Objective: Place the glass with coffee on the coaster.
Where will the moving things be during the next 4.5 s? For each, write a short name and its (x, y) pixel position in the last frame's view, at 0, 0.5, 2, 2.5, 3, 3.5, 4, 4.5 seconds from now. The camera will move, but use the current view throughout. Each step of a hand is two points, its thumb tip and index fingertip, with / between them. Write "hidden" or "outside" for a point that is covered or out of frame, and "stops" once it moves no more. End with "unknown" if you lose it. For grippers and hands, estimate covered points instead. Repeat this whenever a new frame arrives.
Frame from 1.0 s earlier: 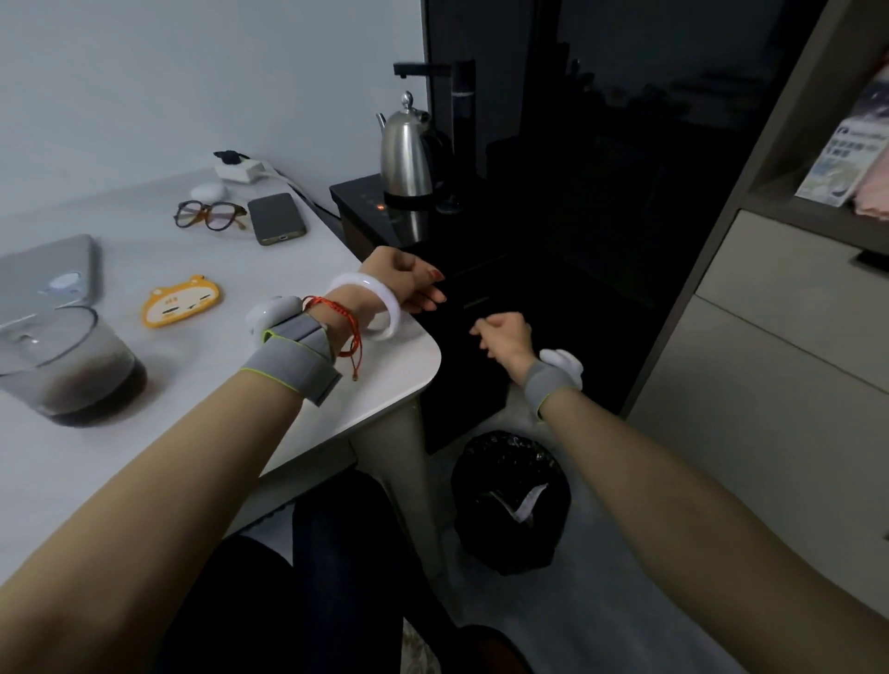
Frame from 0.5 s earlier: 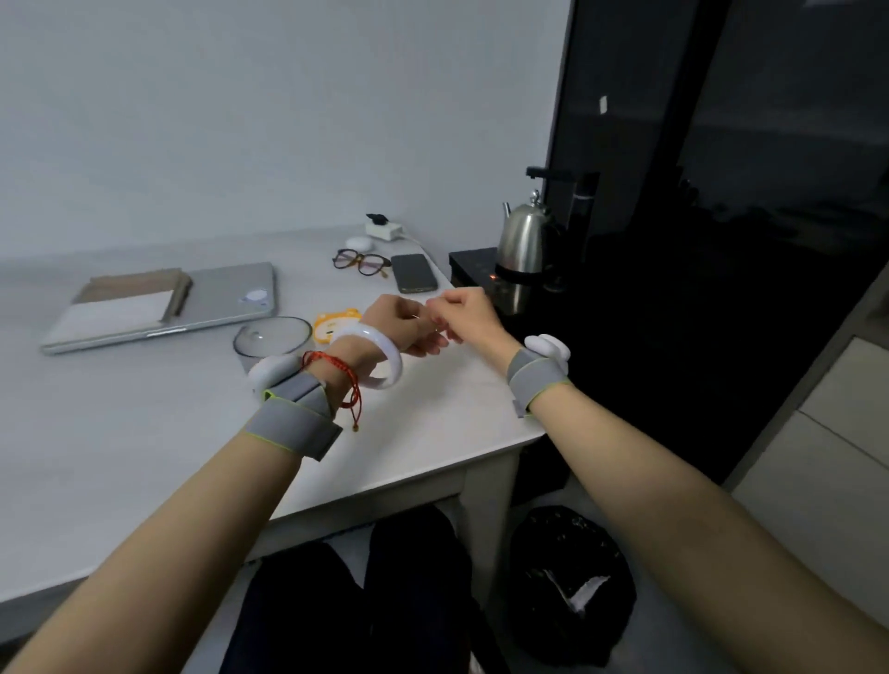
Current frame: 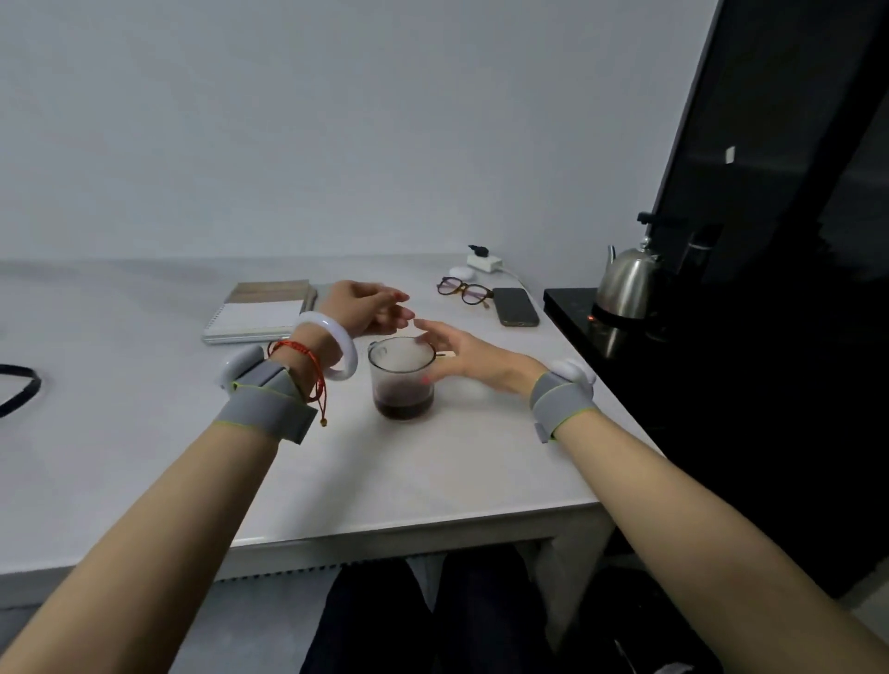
glass cup of coffee: (403, 378) (405, 376) (436, 321) (428, 312) (412, 323) (398, 331) stops
left hand: (394, 294)/(405, 302) (365, 334)/(379, 329) (379, 354)/(376, 364) (381, 362)/(384, 367) (379, 364)/(384, 367) (376, 359)/(374, 356) (383, 366)/(382, 360) (379, 370)/(381, 365)
right hand: (422, 382)/(414, 329) (407, 389)/(403, 336) (424, 324)/(442, 289) (413, 312)/(439, 281) (399, 324)/(421, 296) (398, 342)/(402, 304) (393, 337)/(399, 296) (402, 341)/(401, 291)

